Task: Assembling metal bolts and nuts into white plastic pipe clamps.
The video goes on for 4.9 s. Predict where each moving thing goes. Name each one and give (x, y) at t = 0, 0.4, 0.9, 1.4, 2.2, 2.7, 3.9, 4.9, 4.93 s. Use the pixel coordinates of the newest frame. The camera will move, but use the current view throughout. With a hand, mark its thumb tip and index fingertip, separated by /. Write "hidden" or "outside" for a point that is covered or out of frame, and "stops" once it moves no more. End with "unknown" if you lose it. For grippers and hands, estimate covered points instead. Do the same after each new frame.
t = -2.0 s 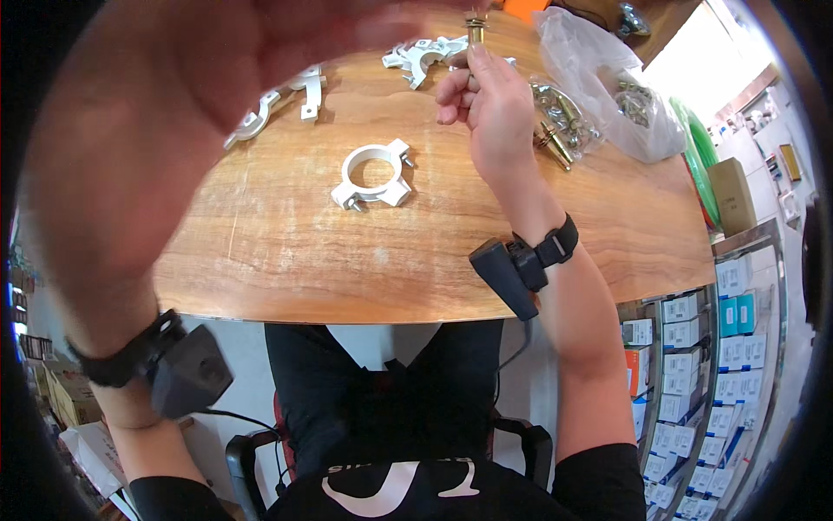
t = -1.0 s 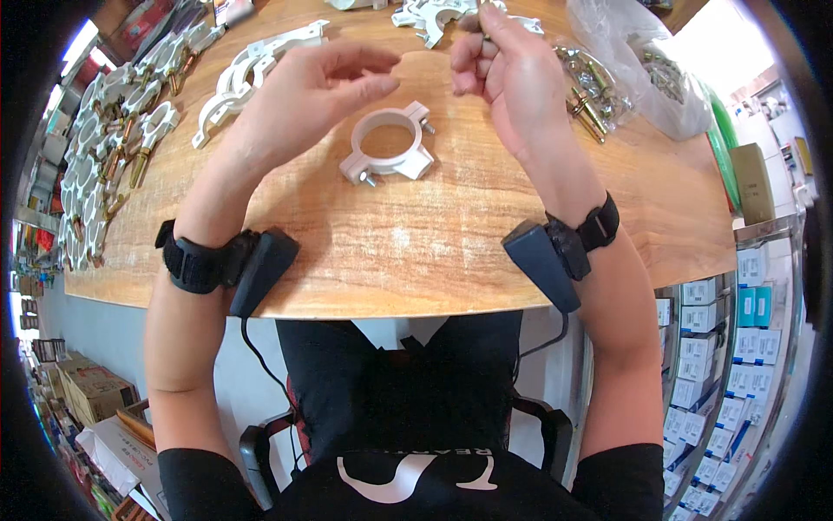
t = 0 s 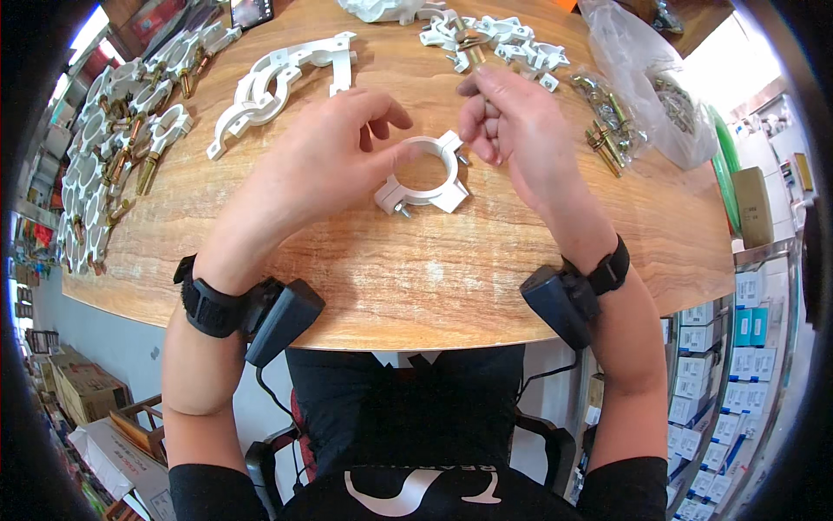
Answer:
white plastic ring pipe clamp: (423, 173) (417, 174) (424, 144) (460, 90) (314, 19) (329, 35) (353, 25) stops
brass expansion bolt: (471, 55) (465, 64) (445, 68) (511, 39) (467, 74) (422, 107) (435, 104) (418, 103) (418, 103)
left hand: (405, 149)/(396, 127) (402, 147)/(387, 144) (405, 118)/(390, 115) (464, 145)/(472, 142) (355, 60)/(377, 62) (352, 73)/(381, 72) (383, 64)/(402, 71) (377, 63)/(394, 70) (377, 63)/(394, 71)
right hand: (480, 69)/(461, 94) (466, 77)/(449, 101) (474, 79)/(454, 105) (531, 60)/(499, 72) (477, 90)/(470, 101) (425, 127)/(448, 114) (445, 114)/(432, 130) (435, 118)/(424, 147) (437, 114)/(424, 144)

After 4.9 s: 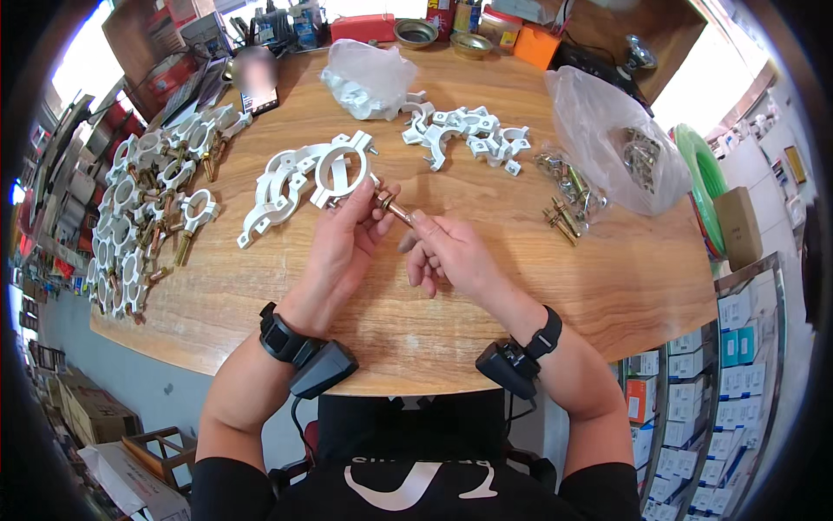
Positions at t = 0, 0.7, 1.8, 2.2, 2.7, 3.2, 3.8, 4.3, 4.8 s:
right hand: (412, 221)/(405, 242) (413, 214)/(409, 233) (414, 213)/(408, 241) (411, 212)/(410, 244) (412, 213)/(409, 240) (408, 221)/(408, 242) (413, 212)/(410, 234) (406, 227)/(412, 222) (411, 223)/(412, 233)

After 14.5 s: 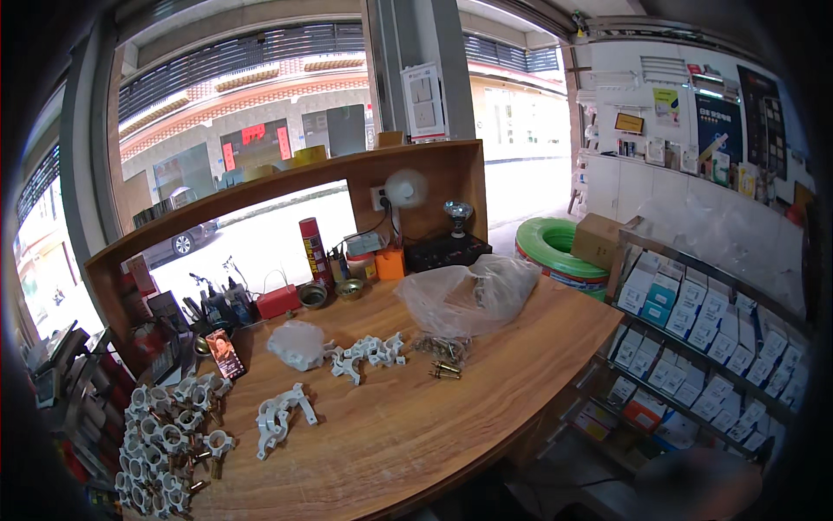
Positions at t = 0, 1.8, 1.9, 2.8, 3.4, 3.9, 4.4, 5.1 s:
right hand: (567, 212)/(574, 225) (593, 452)/(593, 439) (527, 454)/(536, 447) (522, 421)/(527, 415) (400, 488)/(390, 471) (495, 338)/(488, 325) (450, 467)/(425, 456) (354, 435)/(344, 436)

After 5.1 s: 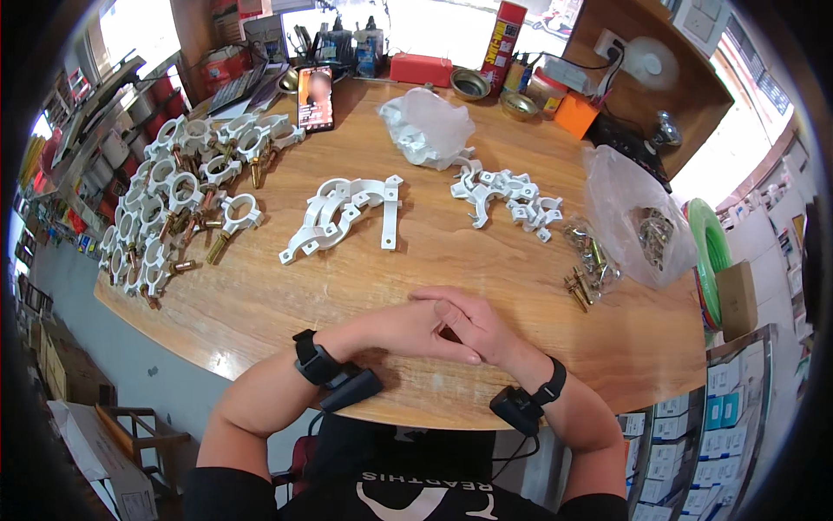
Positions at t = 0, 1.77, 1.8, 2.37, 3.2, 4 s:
small white plastic clamp half: hidden hidden hidden (548, 204) (457, 255) (469, 278)
left hand: (472, 364)/(466, 346) (461, 315)/(453, 305) (460, 317)/(453, 306) (471, 311)/(466, 295) (446, 254)/(464, 232) (466, 307)/(468, 251)
right hand: (434, 307)/(416, 293) (511, 248)/(515, 235) (511, 249)/(515, 236) (552, 229)/(558, 215) (452, 302)/(452, 278) (476, 278)/(471, 274)

